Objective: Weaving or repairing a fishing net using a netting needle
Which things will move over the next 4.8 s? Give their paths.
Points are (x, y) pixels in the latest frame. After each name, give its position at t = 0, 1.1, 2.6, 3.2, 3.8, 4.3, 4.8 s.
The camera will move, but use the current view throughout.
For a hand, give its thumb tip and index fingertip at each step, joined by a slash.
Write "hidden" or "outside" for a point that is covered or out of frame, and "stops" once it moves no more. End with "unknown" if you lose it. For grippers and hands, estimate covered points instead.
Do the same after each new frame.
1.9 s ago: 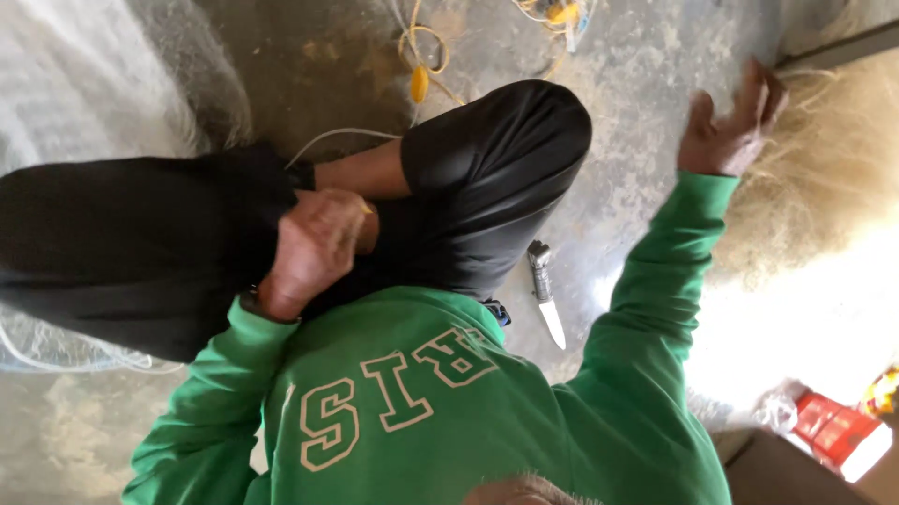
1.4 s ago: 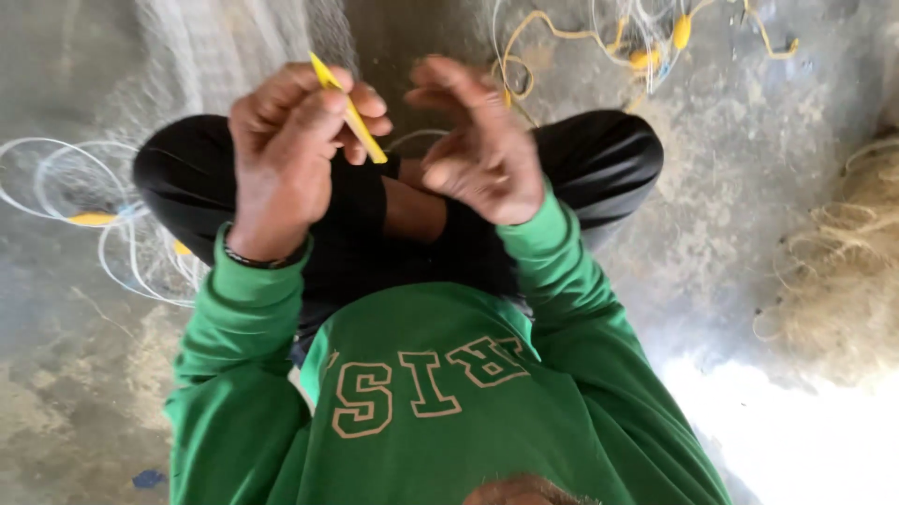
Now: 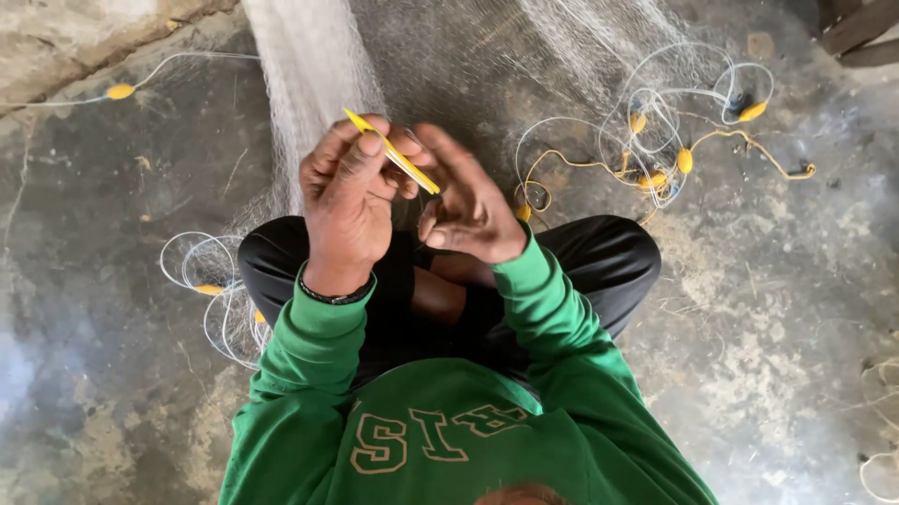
yellow netting needle: (392, 151) (411, 138) (386, 139) (437, 192) (455, 191) (375, 142) (363, 144)
left hand: (372, 140)/(384, 126) (400, 132)/(411, 122) (360, 125)/(377, 121) (437, 175)/(450, 172) (454, 193)/(463, 202) (352, 110)/(373, 127) (340, 115)/(351, 120)
right hand: (422, 247)/(426, 126) (475, 219)/(502, 106) (461, 201)/(452, 204) (466, 181)/(459, 167) (469, 177)/(464, 160) (430, 214)/(419, 208) (450, 199)/(447, 202)

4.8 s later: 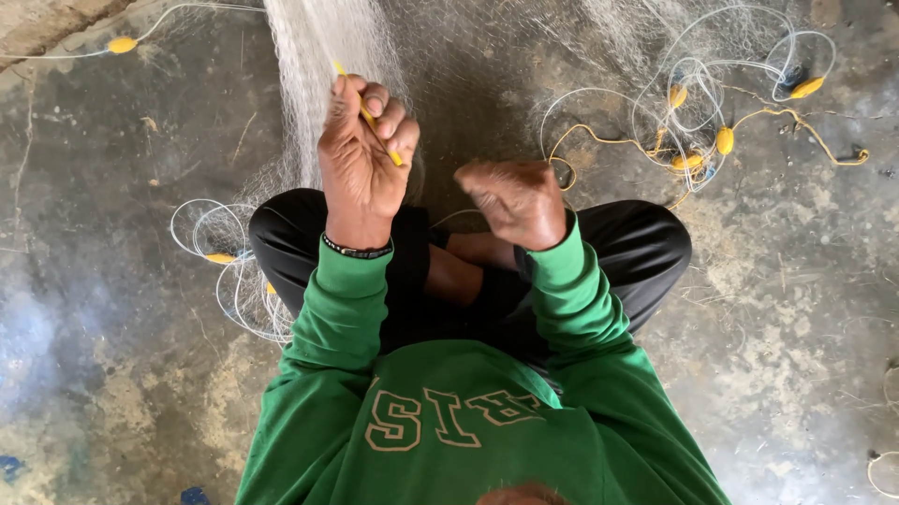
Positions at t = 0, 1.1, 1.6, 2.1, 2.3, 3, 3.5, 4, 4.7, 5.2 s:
yellow netting needle: (371, 118) (462, 168) (369, 130) (393, 144) (434, 165) (387, 146) (381, 136) (437, 189) (405, 167) (358, 136)
left hand: (344, 84)/(357, 90) (455, 168)/(473, 185) (337, 93)/(361, 112) (388, 115)/(393, 118) (431, 152)/(447, 152) (370, 109)/(396, 136) (354, 102)/(381, 113) (437, 161)/(453, 168) (409, 156)/(410, 172) (326, 104)/(351, 115)
right hand: (466, 182)/(462, 185) (481, 158)/(472, 152) (437, 193)/(414, 195) (463, 167)/(455, 163) (468, 157)/(454, 143) (439, 190)/(426, 184) (446, 173)/(437, 174) (460, 160)/(449, 149) (453, 178)/(432, 174) (430, 196)/(414, 197)

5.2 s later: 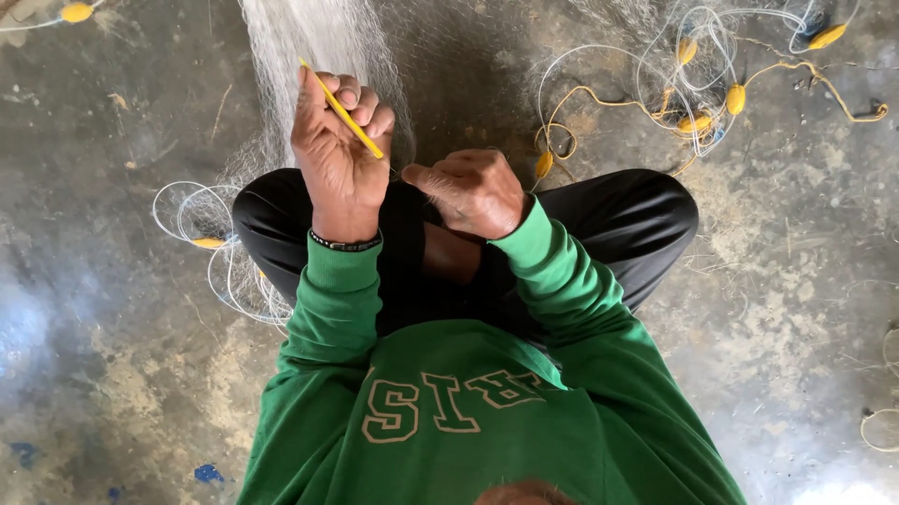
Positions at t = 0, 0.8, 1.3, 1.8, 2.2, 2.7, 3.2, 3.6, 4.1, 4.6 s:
yellow netting needle: (343, 111) (437, 152) (402, 154) (348, 109) (392, 132) (440, 144) (365, 119) (370, 122) (434, 141) (379, 138)
left hand: (304, 75)/(333, 87) (429, 151)/(446, 150) (405, 135)/(407, 154) (309, 69)/(334, 85) (397, 104)/(393, 122) (445, 144)/(451, 152) (334, 78)/(355, 93) (342, 82)/(362, 86) (426, 142)/(439, 144) (371, 105)/(382, 141)
right hand: (425, 173)/(407, 176) (462, 141)/(441, 131) (449, 141)/(430, 136) (420, 175)/(410, 185) (450, 146)/(441, 141) (454, 133)/(441, 126) (419, 172)/(409, 177) (436, 151)/(425, 151) (451, 131)/(434, 114) (437, 152)/(421, 154)

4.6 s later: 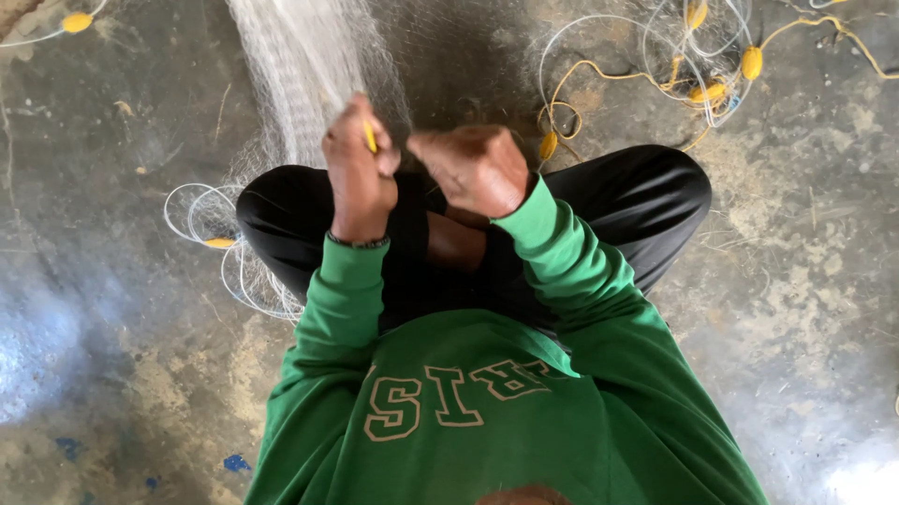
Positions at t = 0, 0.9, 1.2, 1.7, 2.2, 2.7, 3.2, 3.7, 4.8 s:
yellow netting needle: (369, 133) (346, 126) (324, 120) (386, 148) (423, 142) (334, 117) (381, 142) (421, 141) (376, 137)
left hand: (358, 100)/(373, 136) (331, 97)/(330, 105) (300, 95)/(292, 106) (381, 117)/(396, 132) (424, 138)/(429, 162) (295, 82)/(315, 97) (380, 117)/(385, 123) (423, 137)/(431, 156) (378, 114)/(371, 122)
right hand: (427, 144)/(411, 147) (435, 145)/(423, 147) (431, 186)/(403, 201) (443, 130)/(416, 134) (440, 130)/(422, 128) (417, 171)/(401, 179) (430, 134)/(425, 128) (435, 128)/(418, 119) (437, 126)/(430, 126)

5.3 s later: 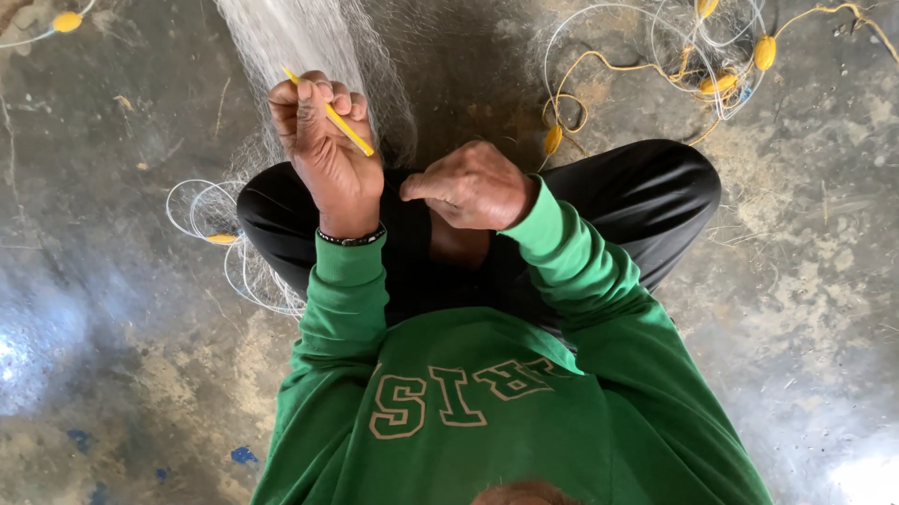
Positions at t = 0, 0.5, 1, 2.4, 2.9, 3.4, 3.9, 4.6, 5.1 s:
yellow netting needle: (330, 114) (385, 144) (428, 136) (419, 132) (360, 130) (323, 113) (309, 112) (413, 167) (419, 131)
left hand: (310, 90)/(299, 96) (388, 121)/(386, 132) (426, 134)/(436, 154) (409, 133)/(424, 142) (346, 97)/(370, 130) (287, 78)/(314, 86) (272, 93)/(287, 97) (412, 136)/(414, 151) (415, 132)/(418, 165)
right hand: (415, 186)/(405, 200) (448, 124)/(432, 119) (442, 122)/(425, 127) (429, 126)/(425, 113) (414, 147)/(408, 148) (428, 138)/(404, 149) (408, 175)/(400, 184) (429, 132)/(420, 113) (433, 128)/(430, 108)

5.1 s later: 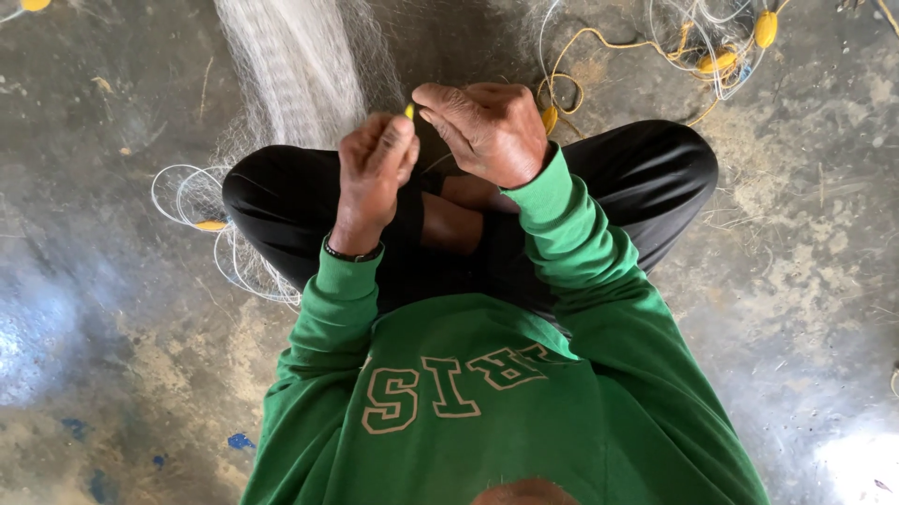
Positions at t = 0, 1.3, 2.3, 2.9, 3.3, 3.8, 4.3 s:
yellow netting needle: (409, 116) (413, 120) (315, 103) (333, 112) (318, 109) (384, 134) (414, 121)
left hand: (404, 117)/(408, 152) (404, 120)/(416, 130) (272, 69)/(300, 84) (308, 84)/(317, 88) (293, 83)/(287, 91) (375, 106)/(395, 123) (411, 125)/(418, 146)
right hand: (423, 113)/(420, 92) (422, 109)/(418, 96) (412, 159)/(401, 173) (429, 125)/(408, 129) (427, 159)/(395, 179) (424, 155)/(424, 149) (420, 107)/(423, 107)

